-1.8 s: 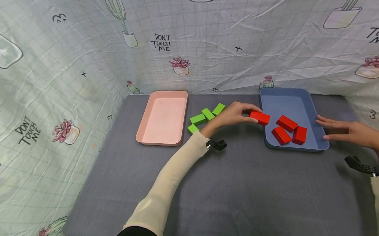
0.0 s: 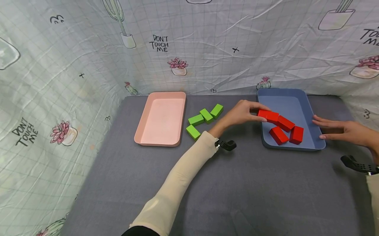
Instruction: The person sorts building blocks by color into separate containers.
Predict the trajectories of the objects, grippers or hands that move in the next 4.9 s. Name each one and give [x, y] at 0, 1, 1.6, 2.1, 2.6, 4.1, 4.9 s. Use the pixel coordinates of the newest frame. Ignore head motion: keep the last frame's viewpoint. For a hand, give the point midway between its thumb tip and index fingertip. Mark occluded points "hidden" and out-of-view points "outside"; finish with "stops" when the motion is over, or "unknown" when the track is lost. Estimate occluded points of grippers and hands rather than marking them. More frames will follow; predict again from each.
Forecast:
red block: [268, 116] [272, 111] [276, 107] [279, 107] [282, 106] [289, 106] [282, 106]
left hand: [268, 116] [271, 110] [277, 107] [280, 106] [283, 106] [289, 105] [281, 103]

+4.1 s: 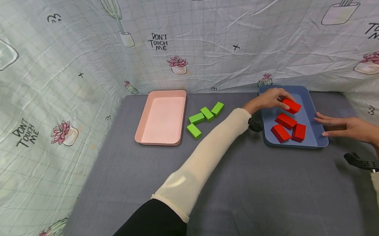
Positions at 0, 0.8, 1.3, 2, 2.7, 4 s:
red block: [291, 106] [284, 106] [279, 110] [278, 112] stops
left hand: [291, 105] [283, 103] [279, 108] [283, 108] [275, 110] [249, 120]

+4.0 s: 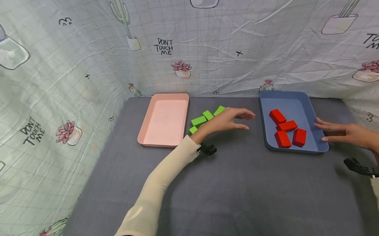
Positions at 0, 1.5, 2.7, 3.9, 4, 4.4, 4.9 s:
left hand: [251, 123] [219, 122] [176, 117] [143, 123] stops
right hand: [316, 132] [308, 131] [254, 133] [217, 136] [214, 136] [204, 134] [196, 134]

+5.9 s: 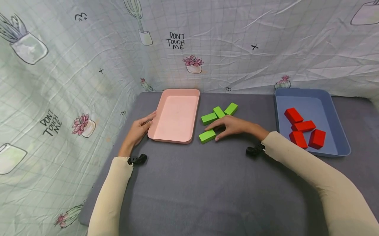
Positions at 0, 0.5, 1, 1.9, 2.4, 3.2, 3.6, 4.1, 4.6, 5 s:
green block: [207, 136] [207, 136] [207, 136] [208, 136] [208, 134] [205, 133] [202, 129] [200, 128] [196, 126] [192, 122]
right hand: [210, 136] [209, 136] [209, 135] [210, 136] [210, 134] [208, 131] [205, 128] [201, 127] [198, 125] [193, 121]

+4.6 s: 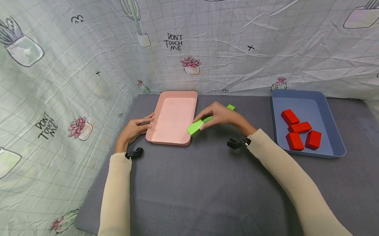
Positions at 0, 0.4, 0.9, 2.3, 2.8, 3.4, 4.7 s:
green block: [195, 127] [190, 124] [185, 123] [174, 126] [171, 128] [171, 132] [173, 134]
right hand: [196, 126] [192, 122] [186, 121] [174, 124] [171, 126] [171, 129] [175, 125]

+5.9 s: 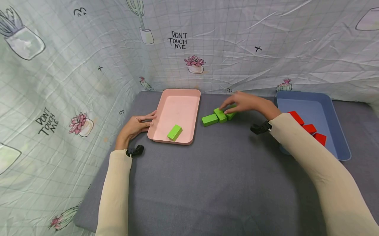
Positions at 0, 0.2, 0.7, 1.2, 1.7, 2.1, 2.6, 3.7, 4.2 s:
right hand: [222, 112] [226, 112] [231, 112] stops

